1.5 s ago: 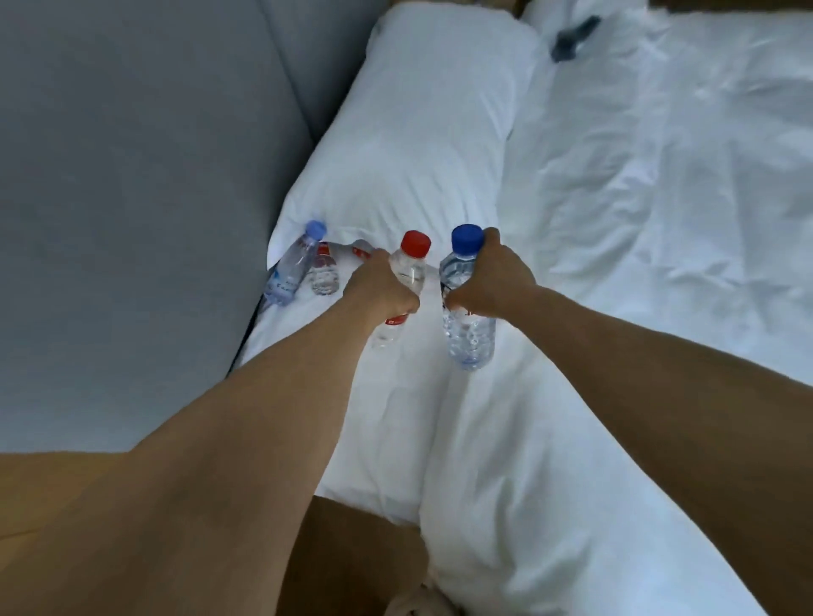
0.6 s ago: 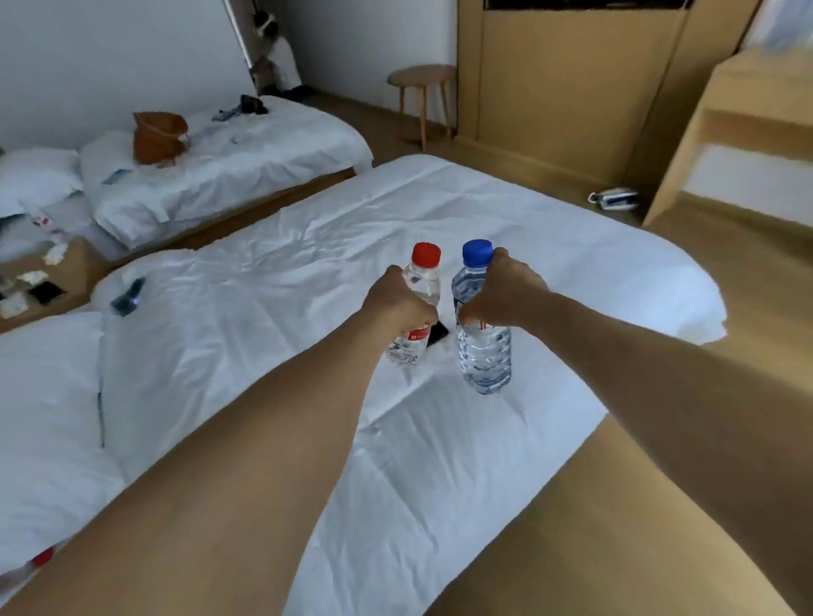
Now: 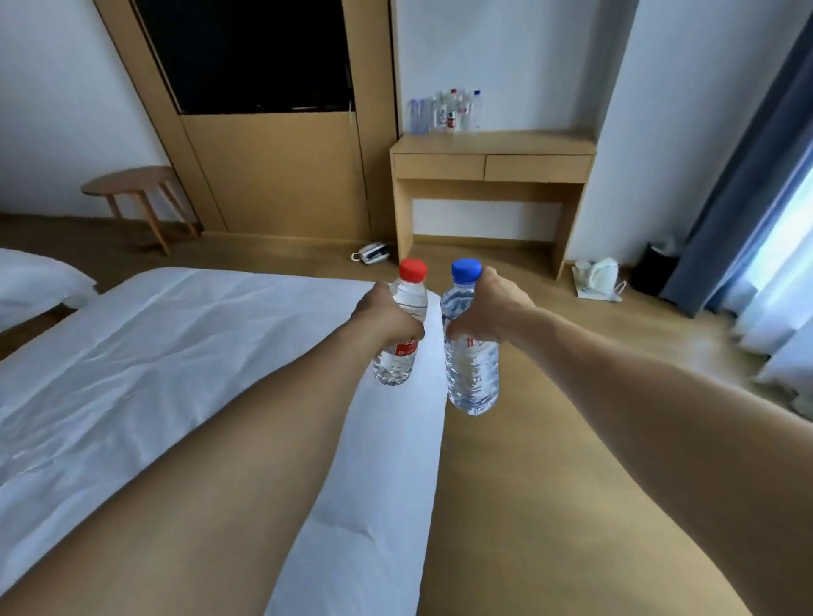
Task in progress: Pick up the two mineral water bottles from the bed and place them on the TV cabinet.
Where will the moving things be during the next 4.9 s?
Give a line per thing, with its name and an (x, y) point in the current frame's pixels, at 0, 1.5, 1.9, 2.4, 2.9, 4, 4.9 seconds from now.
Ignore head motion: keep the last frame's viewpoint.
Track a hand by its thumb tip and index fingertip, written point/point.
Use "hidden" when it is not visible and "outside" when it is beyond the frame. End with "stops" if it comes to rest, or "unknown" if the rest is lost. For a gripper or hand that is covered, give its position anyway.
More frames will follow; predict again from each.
small red-capped water bottle: (403, 323) (583, 139) (577, 121) (550, 114) (518, 102) (478, 111) (476, 110)
large blue-capped water bottle: (470, 337) (615, 148) (607, 127) (573, 117) (536, 105) (492, 110) (488, 108)
left hand: (424, 330)/(406, 303) (588, 153)/(578, 141) (583, 133)/(570, 124) (554, 120)/(544, 114) (522, 109)/(512, 104) (481, 119)/(473, 116) (480, 124)/(474, 123)
right hand: (450, 329)/(476, 288) (607, 141)/(621, 126) (601, 122)/(609, 107) (568, 112)/(572, 101) (531, 103)/(534, 96) (488, 108)/(492, 103) (485, 108)/(490, 101)

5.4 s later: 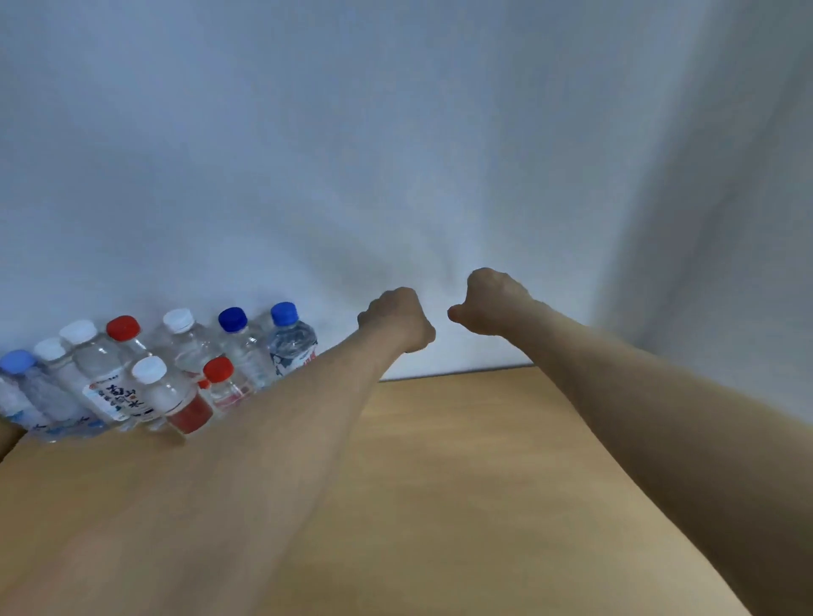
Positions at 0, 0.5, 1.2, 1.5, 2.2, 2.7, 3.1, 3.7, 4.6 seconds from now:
left hand: (419, 331)/(417, 318) (713, 425)/(708, 380) unknown
right hand: (464, 306)/(478, 303) outside unknown

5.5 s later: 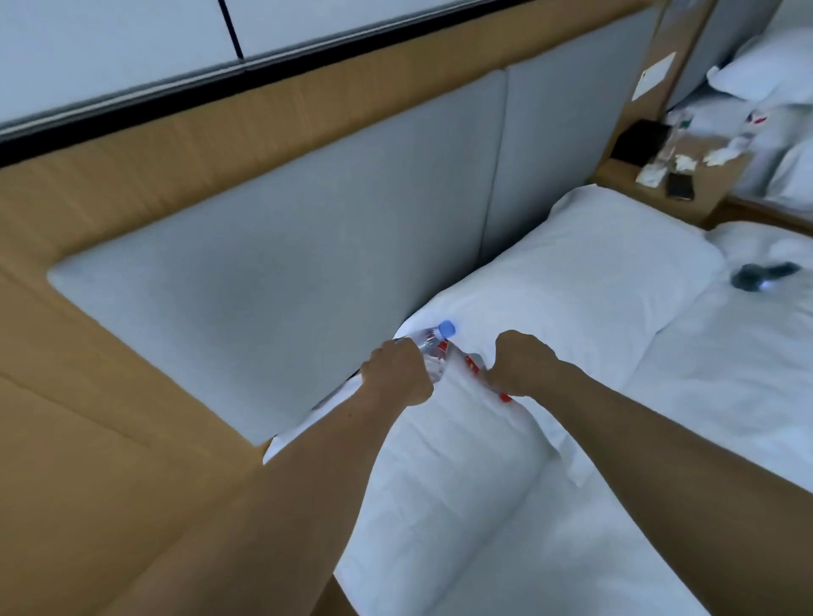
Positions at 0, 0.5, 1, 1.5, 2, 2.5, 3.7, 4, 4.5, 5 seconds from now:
slim water bottle with light blue cap: (426, 342) (426, 342) (426, 343) (418, 388) (416, 384) (490, 399) outside hidden hidden hidden
small red-capped water bottle: (437, 358) (437, 358) (432, 362) (449, 400) (455, 400) (549, 415) outside hidden hidden hidden
left hand: (413, 381)/(405, 353) (413, 363)/(405, 341) (421, 364)/(414, 328) (405, 401)/(405, 381) (409, 405)/(405, 383) (509, 430)/(485, 396) outside unknown
right hand: (487, 363)/(502, 366) (442, 359)/(447, 353) (419, 360)/(438, 343) (445, 423)/(466, 407) (443, 398)/(466, 384) (531, 420)/(563, 393) outside unknown

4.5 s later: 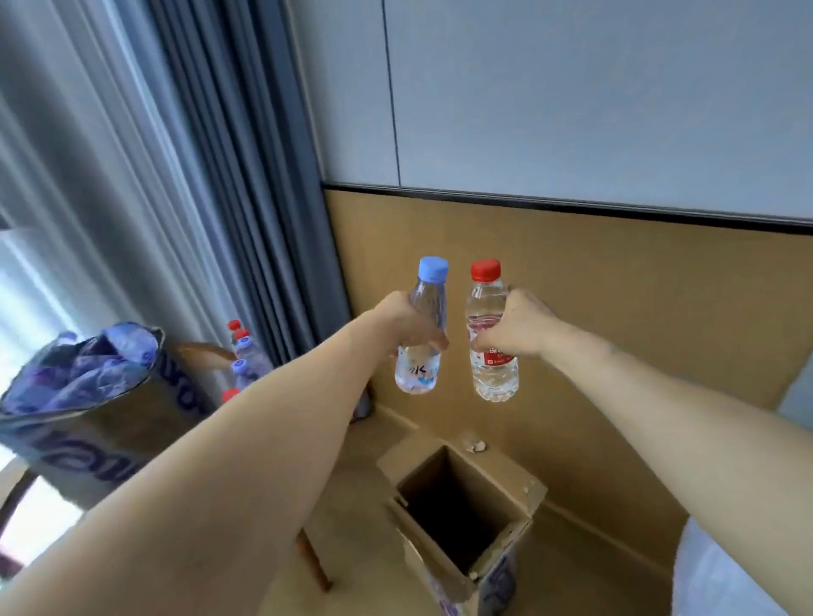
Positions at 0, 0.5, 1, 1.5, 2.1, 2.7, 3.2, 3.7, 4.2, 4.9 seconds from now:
slim water bottle with light blue cap: (423, 325) outside hidden hidden hidden hidden hidden hidden hidden hidden
small red-capped water bottle: (492, 330) (31, 484) outside hidden hidden hidden hidden hidden hidden hidden
left hand: (448, 345)/(433, 322) outside unknown
right hand: (469, 349)/(488, 313) outside/(25, 475) unknown

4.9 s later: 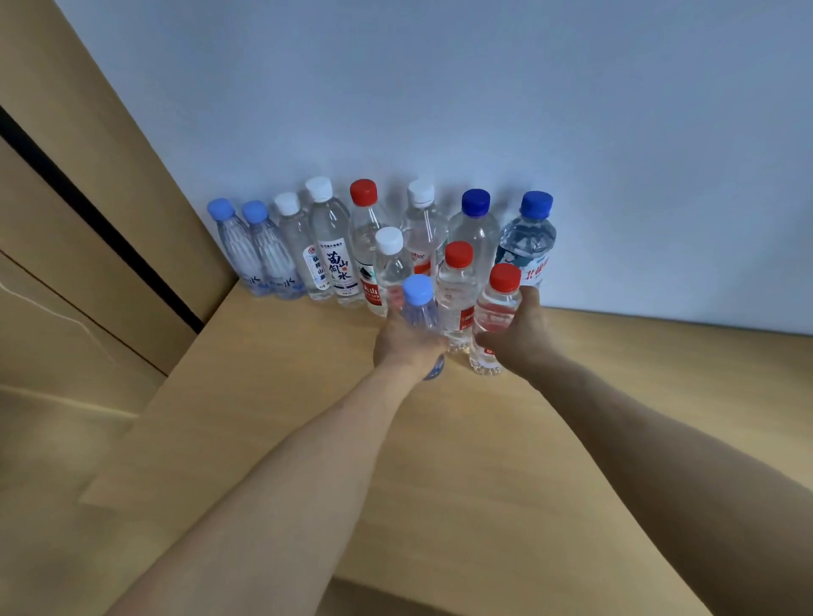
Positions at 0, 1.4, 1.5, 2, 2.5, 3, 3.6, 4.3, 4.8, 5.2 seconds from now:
slim water bottle with light blue cap: (422, 326) (440, 387) (440, 387) hidden hidden hidden hidden hidden hidden hidden
small red-capped water bottle: (494, 319) (531, 372) (531, 372) hidden hidden hidden hidden hidden hidden hidden
left hand: (445, 340)/(410, 307) (330, 557)/(280, 525) outside unknown
right hand: (473, 336)/(503, 293) (401, 551)/(416, 490) outside/(382, 592) unknown

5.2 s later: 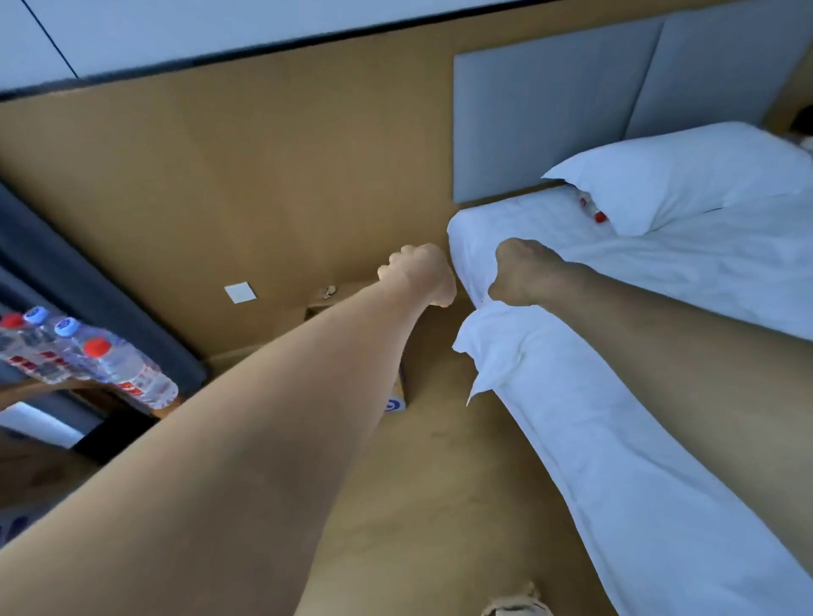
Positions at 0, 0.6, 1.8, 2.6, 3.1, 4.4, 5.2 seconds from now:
small red-capped water bottle: (589, 207) (589, 207) (589, 207) (580, 201) (568, 208) (478, 157) (301, 216)
white pillow: (680, 174) (680, 174) (680, 174) (643, 164) (643, 176) (643, 176) hidden
left hand: (437, 295)/(428, 279) (533, 194)/(529, 183) (573, 201)/(572, 201) (579, 208)/(590, 202) (575, 217)/(578, 208) (482, 166)/(453, 156) (238, 249)/(226, 245)
right hand: (505, 282)/(506, 281) (572, 182)/(579, 172) (591, 208)/(589, 210) (622, 185)/(624, 185) (584, 214)/(587, 215) (477, 128)/(474, 125) (289, 197)/(284, 195)

